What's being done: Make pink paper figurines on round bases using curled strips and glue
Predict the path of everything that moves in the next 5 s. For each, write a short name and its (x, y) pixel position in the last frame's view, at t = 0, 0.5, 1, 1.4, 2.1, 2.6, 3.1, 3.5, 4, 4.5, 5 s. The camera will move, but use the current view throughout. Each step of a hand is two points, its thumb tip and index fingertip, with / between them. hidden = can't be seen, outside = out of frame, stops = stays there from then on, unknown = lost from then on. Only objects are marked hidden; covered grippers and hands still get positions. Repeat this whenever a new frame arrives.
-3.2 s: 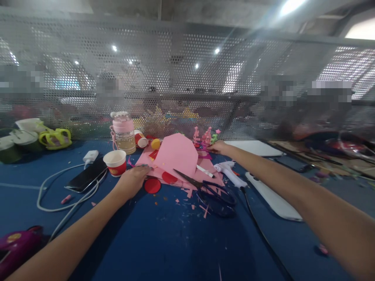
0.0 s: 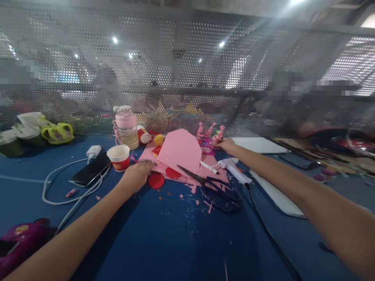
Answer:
pink spiral figurine on yellow base: (159, 140) (159, 140) (159, 140) (159, 140) (152, 139) (163, 126) (206, 128) (229, 129) (230, 137) (223, 137) (223, 138)

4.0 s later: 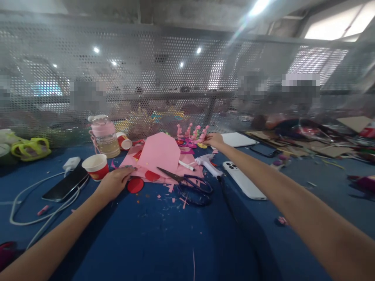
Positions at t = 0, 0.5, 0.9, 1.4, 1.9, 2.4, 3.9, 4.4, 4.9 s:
pink polygonal paper sheet: (159, 154) (159, 154) (159, 154) (159, 154) (159, 148) (159, 140) (164, 193) stops
right hand: (201, 137)/(201, 136) (199, 138)/(199, 137) (201, 140)/(201, 139) (190, 144)/(196, 136) unknown

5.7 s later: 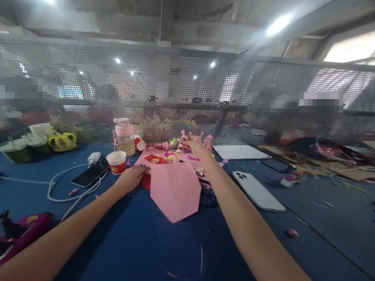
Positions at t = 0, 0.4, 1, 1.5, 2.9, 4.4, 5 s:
pink stem figurine with curled strip on yellow base: (182, 144) (182, 145) (157, 147) (156, 159) (160, 170) (178, 181) (178, 182)
left hand: (143, 173)/(148, 168) (143, 173)/(149, 168) (155, 166)/(153, 154) (162, 173)/(160, 164) (160, 181)/(155, 166) (180, 200)/(175, 182) (179, 201)/(176, 184)
right hand: (178, 137)/(182, 140) (177, 140)/(179, 138) (155, 139)/(154, 134) (154, 144)/(151, 142) (157, 172)/(156, 166) (184, 178)/(186, 184) (190, 177)/(189, 175)

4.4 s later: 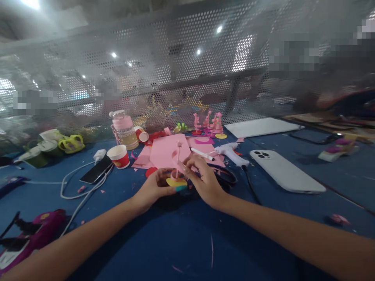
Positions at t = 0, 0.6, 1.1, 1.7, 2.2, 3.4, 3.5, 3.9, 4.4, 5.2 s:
pink stem figurine with curled strip on yellow base: (177, 169) (178, 171) (179, 176) (180, 177) (180, 177) (178, 186) (178, 186) (176, 187) stops
white hot glue gun: (231, 153) (231, 153) (231, 153) (231, 153) (231, 153) (231, 153) (231, 153) (231, 153) (231, 153) (234, 136)
left hand: (180, 191)/(175, 171) (179, 191)/(176, 173) (180, 195)/(179, 174) (181, 196)/(178, 170) (180, 198)/(179, 174) (171, 176)/(165, 164) (172, 179)/(165, 165) (174, 181)/(169, 166) (173, 179)/(169, 170) (178, 186)/(175, 171)
right hand: (182, 166)/(185, 172) (189, 164)/(190, 162) (180, 169)/(183, 167) (179, 171)/(183, 170) (180, 170)/(185, 168) (173, 182)/(175, 181) (173, 183)/(175, 182) (173, 181)/(172, 183) (181, 184)/(181, 169) (230, 149)/(227, 151)

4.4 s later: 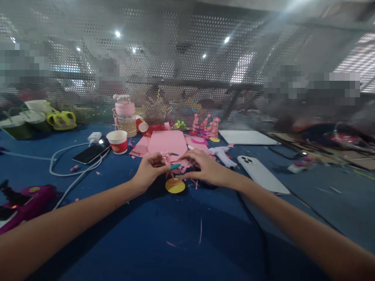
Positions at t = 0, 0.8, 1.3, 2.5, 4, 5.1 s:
white hot glue gun: (222, 155) (230, 139) (227, 164) (220, 179) (223, 196) (223, 196)
left hand: (174, 168)/(170, 160) (178, 174)/(176, 161) (178, 177)/(178, 162) (180, 179)/(177, 168) stops
right hand: (180, 173)/(180, 161) (225, 150)/(222, 152) (220, 177)/(217, 180) (212, 190)/(204, 186) (219, 191)/(219, 197) (220, 191)/(219, 198)

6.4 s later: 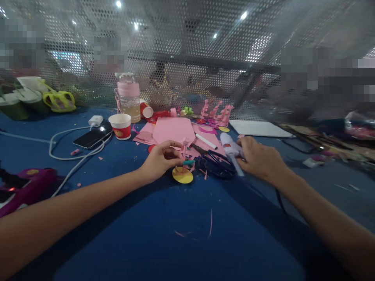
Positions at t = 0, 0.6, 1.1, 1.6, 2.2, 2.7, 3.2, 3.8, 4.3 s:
left hand: (187, 163)/(183, 148) (183, 161)/(179, 146) (187, 169)/(185, 149) (187, 171)/(187, 149) (194, 167)/(196, 140) (202, 155)/(207, 148) (198, 150)/(199, 142) stops
right hand: (234, 153)/(236, 148) (180, 174)/(189, 162) (188, 166)/(192, 169) (196, 172)/(195, 171) (198, 167)/(194, 170) (194, 172)/(191, 172) (193, 165)/(195, 168) (190, 167)/(191, 169) (187, 162)/(189, 166)

